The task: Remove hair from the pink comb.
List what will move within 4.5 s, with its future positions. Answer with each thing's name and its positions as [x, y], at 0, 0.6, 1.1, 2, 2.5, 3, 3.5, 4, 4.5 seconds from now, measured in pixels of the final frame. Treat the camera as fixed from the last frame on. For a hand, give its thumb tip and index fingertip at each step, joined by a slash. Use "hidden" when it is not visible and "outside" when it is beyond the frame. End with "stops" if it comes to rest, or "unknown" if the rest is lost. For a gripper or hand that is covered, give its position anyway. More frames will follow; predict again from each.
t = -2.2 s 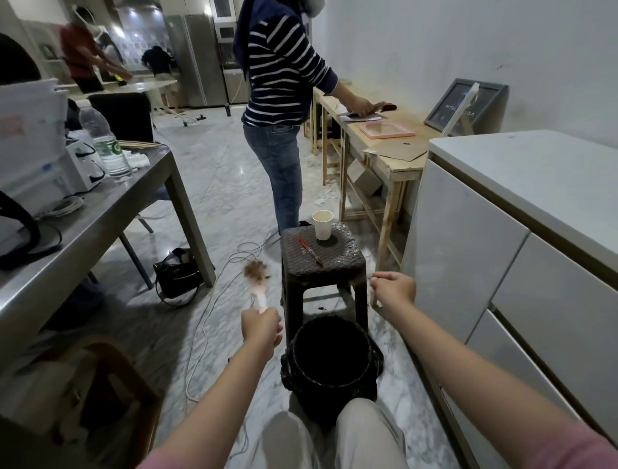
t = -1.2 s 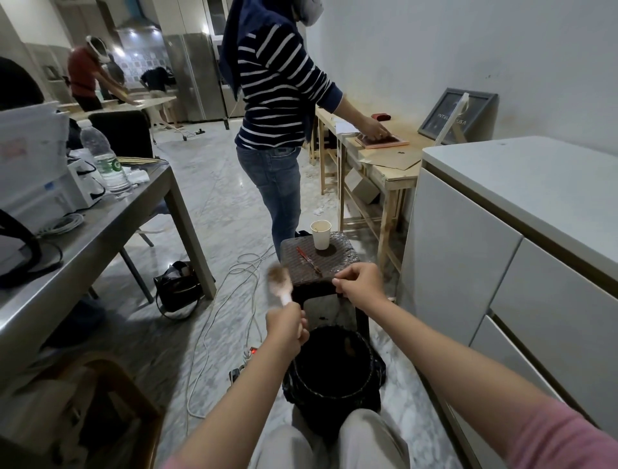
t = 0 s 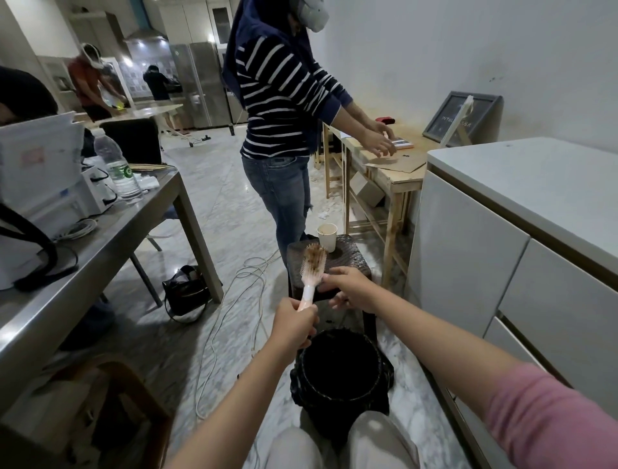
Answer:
pink hairbrush: [310, 280] [260, 302] [261, 299] [304, 291] [301, 291] [279, 306] [234, 318] [266, 298] [308, 291]
left hand: [312, 306]/[307, 307] [278, 328]/[282, 322] [278, 327]/[279, 324] [315, 318]/[306, 321] [307, 320]/[299, 321] [290, 332]/[294, 329] [262, 339]/[259, 333] [280, 328]/[277, 329] [310, 325]/[304, 322]
right hand: [320, 278]/[325, 276] [362, 267]/[365, 278] [334, 263]/[340, 279] [298, 283]/[306, 268] [318, 283]/[312, 284] [324, 278]/[323, 280] [364, 272]/[362, 272] [352, 294]/[342, 292] [310, 265]/[320, 247]

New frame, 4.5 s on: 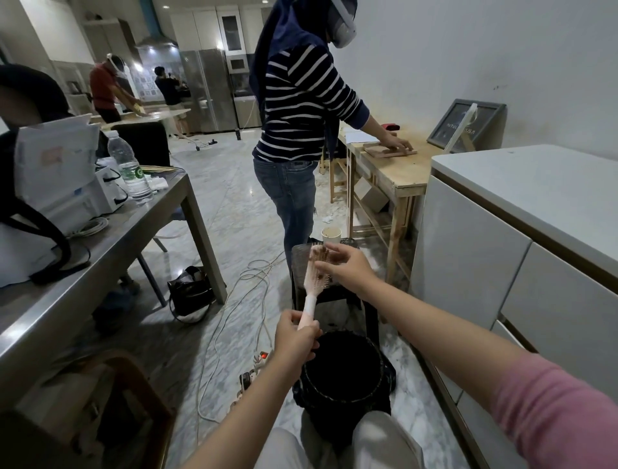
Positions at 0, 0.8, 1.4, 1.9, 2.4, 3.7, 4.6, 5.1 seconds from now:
pink hairbrush: [313, 289] [250, 304] [268, 290] [323, 284] [322, 281] [266, 278] [269, 294] [265, 293]
left hand: [314, 322]/[308, 320] [277, 331]/[278, 325] [284, 322]/[285, 319] [322, 310]/[316, 309] [324, 311]/[316, 308] [275, 308]/[267, 306] [282, 323]/[286, 323] [279, 322]/[279, 322]
right hand: [315, 264]/[325, 247] [354, 254]/[353, 253] [365, 270]/[365, 267] [320, 266]/[329, 275] [331, 274]/[332, 274] [355, 293]/[346, 281] [350, 252]/[353, 268] [336, 265]/[339, 272]

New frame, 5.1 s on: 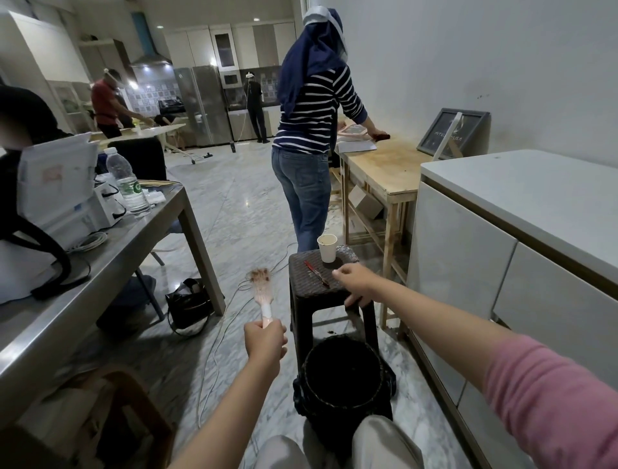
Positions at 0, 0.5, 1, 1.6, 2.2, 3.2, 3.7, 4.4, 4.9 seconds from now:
pink hairbrush: [264, 300] [290, 296] [299, 292] [299, 288] [256, 307] [285, 303] [313, 302] [298, 312] [276, 320]
left hand: [278, 328]/[278, 328] [295, 323]/[290, 324] [302, 322]/[294, 324] [300, 316]/[292, 320] [271, 334]/[273, 333] [289, 331]/[284, 332] [310, 332]/[304, 335] [302, 341]/[302, 344] [285, 344]/[287, 345]
right hand: [332, 270]/[335, 278] [343, 288]/[354, 283] [301, 269]/[309, 248] [317, 252]/[316, 256] [360, 257]/[358, 260] [348, 280]/[339, 275] [314, 273]/[321, 257] [350, 251]/[349, 251] [351, 274]/[345, 272]

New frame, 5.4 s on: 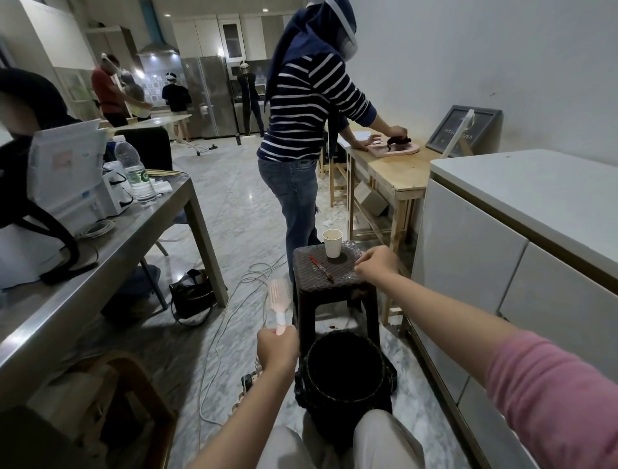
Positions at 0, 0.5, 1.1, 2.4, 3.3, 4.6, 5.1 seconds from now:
pink hairbrush: [280, 308] [284, 309] [317, 291] [312, 298] [312, 292] [298, 308] [302, 295]
left hand: [291, 334]/[292, 338] [293, 333]/[292, 337] [320, 319]/[313, 322] [317, 324]/[311, 327] [318, 319]/[310, 322] [304, 333]/[296, 332] [307, 318]/[298, 321]
right hand: [359, 270]/[353, 269] [360, 270]/[350, 260] [302, 288]/[319, 247] [352, 256]/[352, 255] [307, 281]/[318, 283] [340, 256]/[335, 253] [349, 279]/[341, 274]

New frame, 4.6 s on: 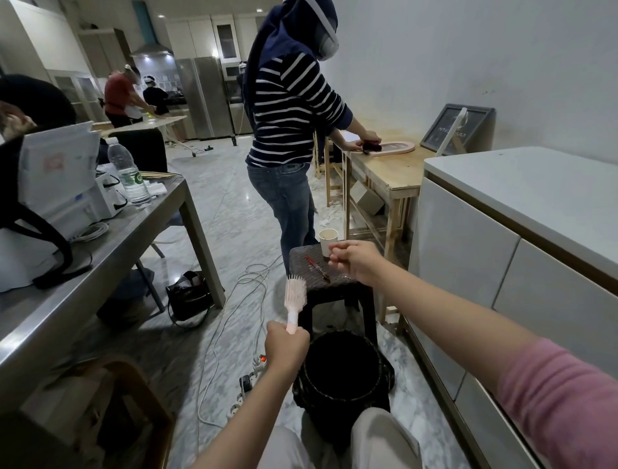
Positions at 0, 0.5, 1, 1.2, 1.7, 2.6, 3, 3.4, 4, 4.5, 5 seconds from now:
pink hairbrush: [294, 308] [297, 294] [304, 295] [310, 294] [309, 295] [311, 309] [311, 304] [311, 301] [311, 293] [305, 313] [301, 300]
left hand: [299, 333]/[291, 332] [302, 318]/[293, 320] [306, 320]/[299, 322] [314, 320]/[306, 321] [313, 321]/[303, 323] [312, 335]/[303, 334] [317, 328]/[308, 328] [317, 328]/[306, 328] [314, 321]/[304, 317] [308, 339]/[299, 335] [304, 326]/[296, 327]
right hand: [335, 255]/[329, 252] [344, 278]/[336, 274] [324, 261]/[336, 266] [303, 280]/[318, 282] [317, 287]/[323, 279] [344, 268]/[337, 266] [311, 289]/[316, 289] [316, 286]/[325, 295] [317, 267]/[315, 267] [321, 260]/[315, 259] [325, 273]/[333, 268]

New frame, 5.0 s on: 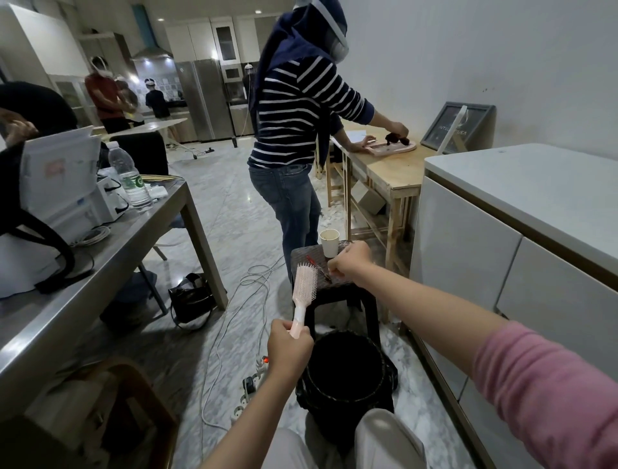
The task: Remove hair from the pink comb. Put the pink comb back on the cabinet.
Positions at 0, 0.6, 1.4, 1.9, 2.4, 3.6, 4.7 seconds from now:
pink hairbrush: [302, 302] [301, 299] [320, 300] [308, 295] [326, 287] [571, 145] outside
left hand: [305, 328]/[297, 329] [303, 326]/[296, 328] [317, 329]/[312, 330] [309, 324]/[302, 327] [331, 320]/[321, 312] [558, 174]/[540, 176] outside
right hand: [326, 274]/[334, 269] [332, 256]/[344, 258] [322, 260]/[327, 261] [340, 254]/[336, 248] [334, 258]/[340, 257] [592, 130]/[605, 128] outside

